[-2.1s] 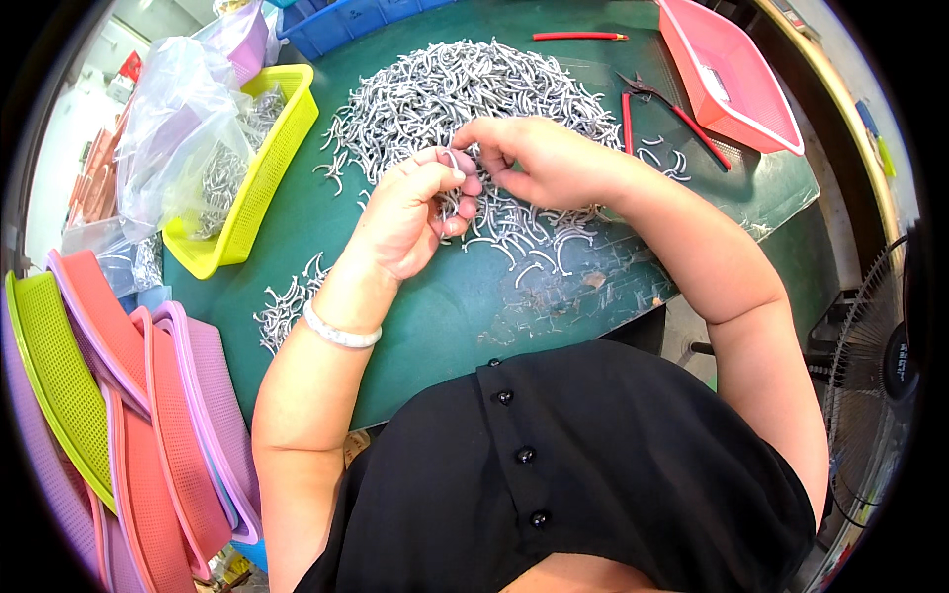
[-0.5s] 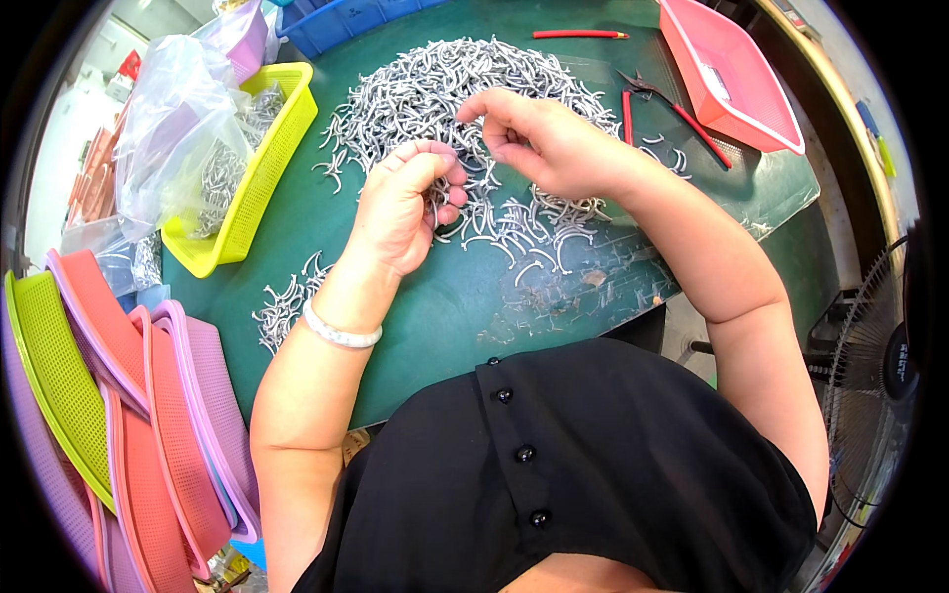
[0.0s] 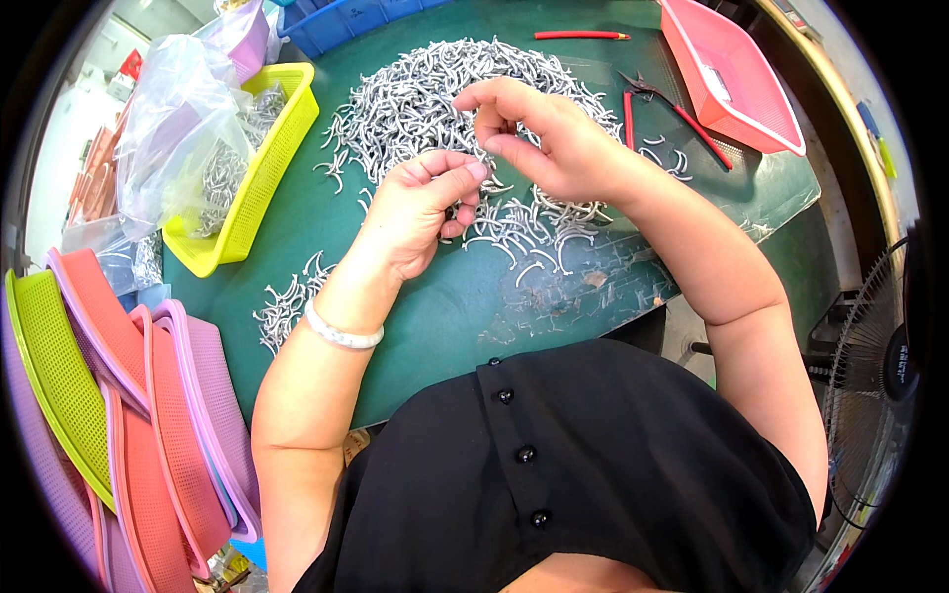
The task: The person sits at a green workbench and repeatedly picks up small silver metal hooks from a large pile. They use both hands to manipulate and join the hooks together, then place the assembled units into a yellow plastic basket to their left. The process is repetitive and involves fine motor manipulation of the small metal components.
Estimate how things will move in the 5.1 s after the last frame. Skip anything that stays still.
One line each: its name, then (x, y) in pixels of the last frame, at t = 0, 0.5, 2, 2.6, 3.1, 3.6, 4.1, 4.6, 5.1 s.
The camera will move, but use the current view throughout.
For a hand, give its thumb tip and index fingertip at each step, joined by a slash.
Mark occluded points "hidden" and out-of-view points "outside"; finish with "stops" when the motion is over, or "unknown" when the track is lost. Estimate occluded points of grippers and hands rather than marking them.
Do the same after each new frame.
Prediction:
bunch of curved silver metal hooks: (451, 211) (450, 206) hidden (308, 323) hidden hidden hidden (434, 181) (443, 197)
left hand: (481, 166)/(482, 171) (474, 162)/(476, 169) (478, 162)/(474, 159) (330, 265)/(332, 256) (461, 175)/(464, 170) (476, 147)/(466, 157) (460, 141)/(455, 143) (442, 145)/(442, 146) (470, 155)/(472, 161)
right hand: (494, 144)/(466, 109) (509, 174)/(474, 149) (495, 169)/(461, 134) (508, 162)/(471, 134) (506, 163)/(469, 132) (499, 143)/(467, 104) (502, 161)/(472, 119) (502, 140)/(476, 112) (498, 139)/(465, 102)

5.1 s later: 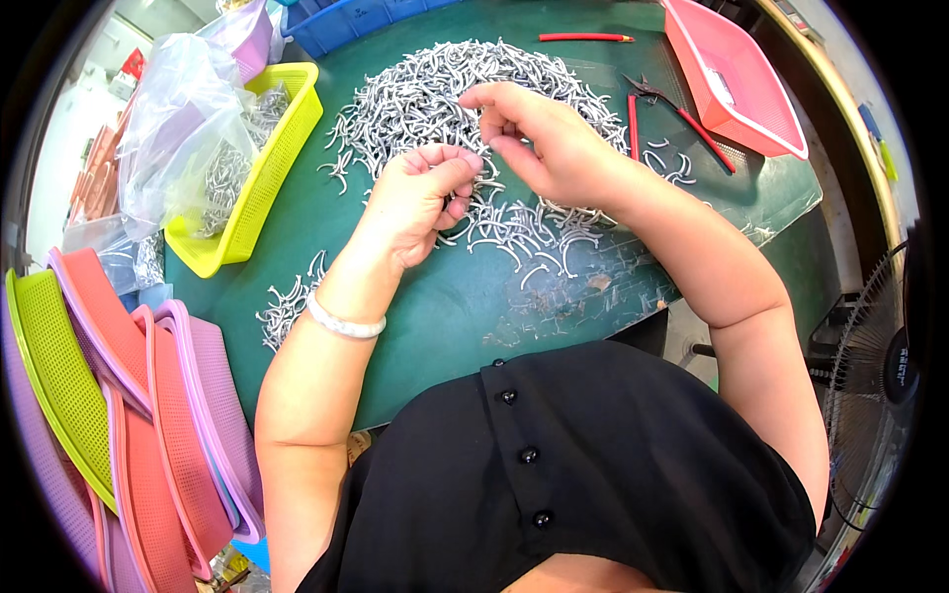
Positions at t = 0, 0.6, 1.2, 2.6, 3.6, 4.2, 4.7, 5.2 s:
bunch of curved silver metal hooks: (448, 199) (446, 191) (442, 184) (345, 250) (451, 194) (440, 193) (440, 190) (457, 209)
left hand: (475, 157)/(476, 163) (464, 150)/(472, 160) (453, 153)/(458, 152) (365, 207)/(368, 218) (476, 151)/(482, 165) (460, 152)/(471, 159) (458, 155)/(462, 160) (492, 174)/(488, 170)
right hand: (502, 141)/(470, 104) (507, 171)/(486, 155) (515, 142)/(476, 108) (510, 180)/(473, 151) (507, 137)/(473, 98) (507, 198)/(493, 173) (510, 183)/(483, 162) (510, 158)/(471, 123)

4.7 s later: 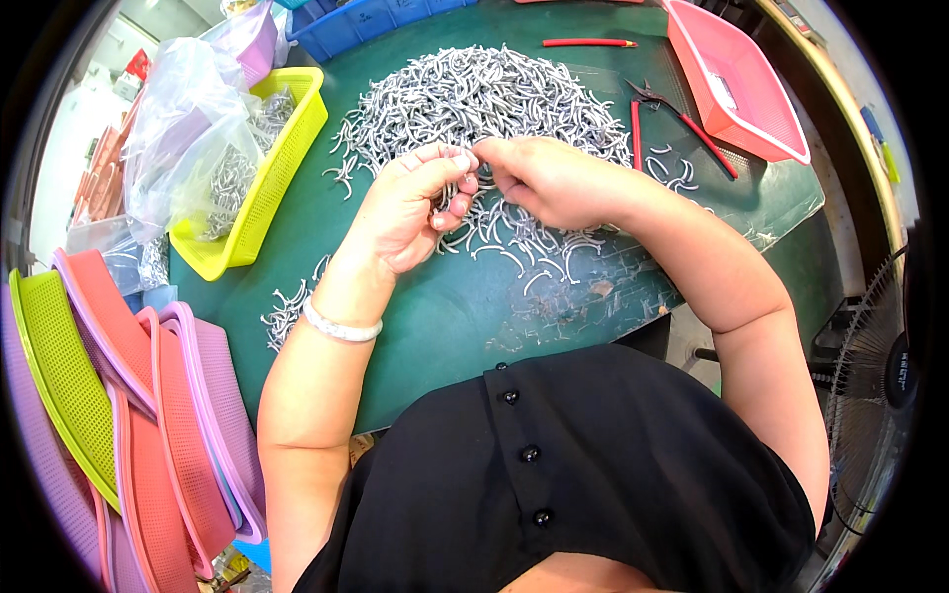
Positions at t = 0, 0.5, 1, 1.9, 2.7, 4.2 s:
bunch of curved silver metal hooks: (445, 196) (462, 215) (453, 204) (459, 216) (453, 205) (460, 221)
left hand: (463, 162)/(467, 166) (497, 180)/(492, 176) (476, 165)/(482, 171) (493, 175)/(487, 179) (479, 169)/(481, 174) (493, 185)/(490, 191)
right hand: (514, 189)/(488, 168) (514, 165)/(476, 130) (517, 197)/(486, 170) (512, 166)/(472, 122) (532, 204)/(514, 189) (522, 194)/(483, 176)

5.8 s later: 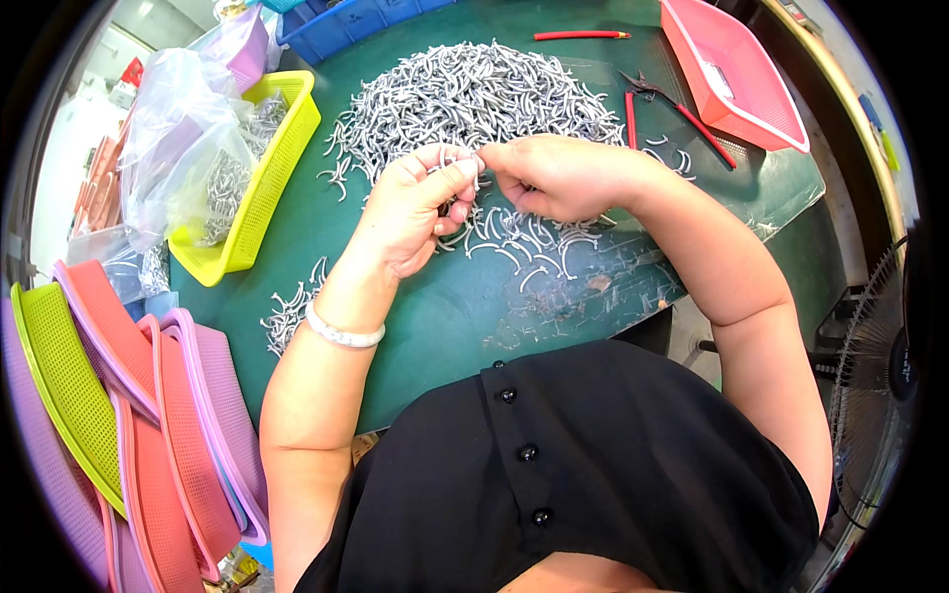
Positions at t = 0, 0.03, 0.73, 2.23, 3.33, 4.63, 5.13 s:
bunch of curved silver metal hooks: (446, 205) (447, 204) (440, 192) (451, 205) (452, 178) (462, 168) (450, 174)
left hand: (469, 162)/(471, 167) (468, 161)/(471, 166) (451, 163)/(460, 158) (477, 165)/(472, 162) (404, 136)/(463, 146) (398, 137)/(480, 128) (382, 137)/(462, 123)
right hand: (522, 199)/(512, 182) (522, 199)/(512, 183) (524, 191)/(488, 171) (496, 174)/(465, 135) (489, 162)/(463, 119) (488, 150)/(465, 106) (498, 168)/(452, 140)

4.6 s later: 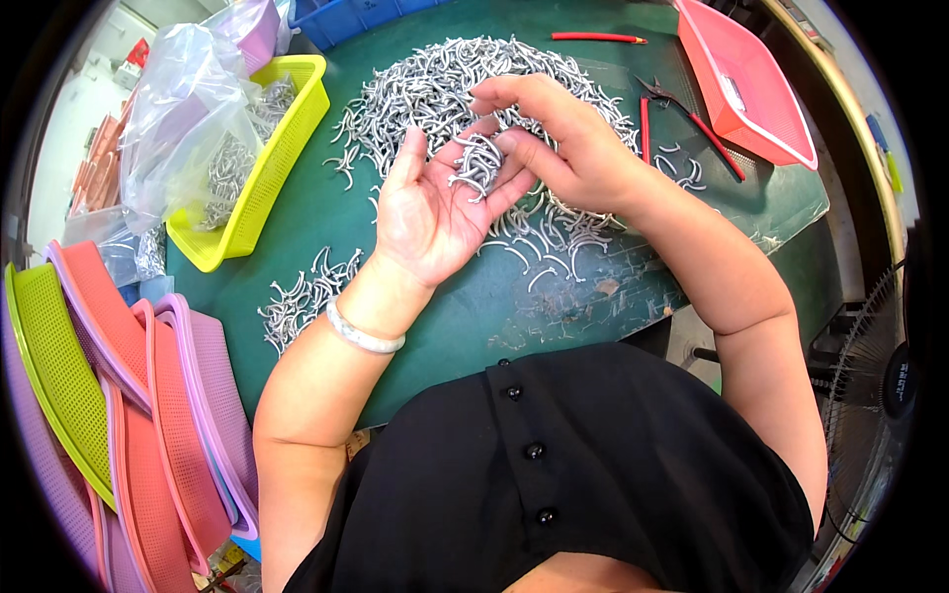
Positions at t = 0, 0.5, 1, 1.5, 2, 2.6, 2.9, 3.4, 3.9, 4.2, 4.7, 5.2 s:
bunch of curved silver metal hooks: (476, 163) (465, 169) (468, 171) (471, 165) (459, 178) (66, 168) hidden hidden hidden hidden hidden hidden
small bunch of curved silver metal hooks: hidden hidden hidden hidden hidden hidden hidden hidden (477, 142) (463, 141) (455, 144) (448, 168)
left hand: (412, 127)/(497, 123) (395, 126)/(479, 117) (394, 125)/(484, 114) (397, 122)/(492, 116) (432, 127)/(477, 144) (59, 133)/(80, 114) (92, 95)/(109, 88) (449, 134)/(441, 114) (482, 149)/(481, 130) (471, 143)/(475, 135) (460, 143)/(464, 143) (459, 154)/(459, 142)
right hand: (505, 146)/(485, 100) (514, 165)/(470, 133) (515, 155)/(470, 121) (529, 121)/(493, 85) (532, 119)/(500, 82) (519, 120)/(488, 92) (501, 145)/(476, 106) (497, 131)/(482, 91) (494, 144)/(480, 102) (501, 140)/(484, 101) (501, 143)/(471, 107) (513, 129)/(493, 91)

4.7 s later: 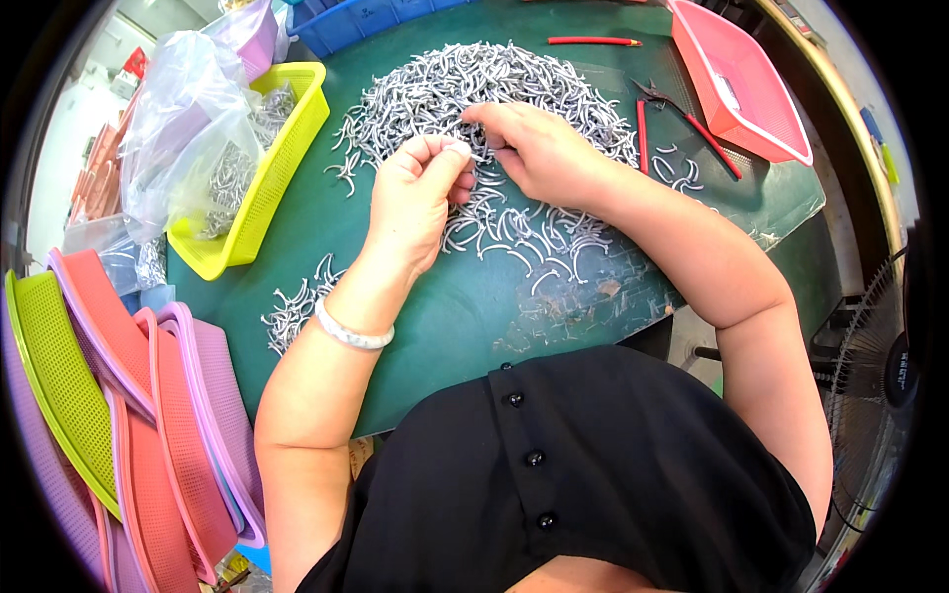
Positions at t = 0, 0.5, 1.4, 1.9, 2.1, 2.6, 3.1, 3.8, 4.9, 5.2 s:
small bunch of curved silver metal hooks: (455, 150) (448, 173) (455, 158) (458, 158) (458, 159) (446, 179) (459, 184) (460, 162) stops
right hand: (501, 147)/(470, 113) (512, 133)/(491, 96) (507, 173)/(479, 131) (505, 165)/(478, 131) (503, 164)/(476, 131) (510, 160)/(480, 123) (503, 154)/(470, 111) (510, 175)/(475, 137) stops

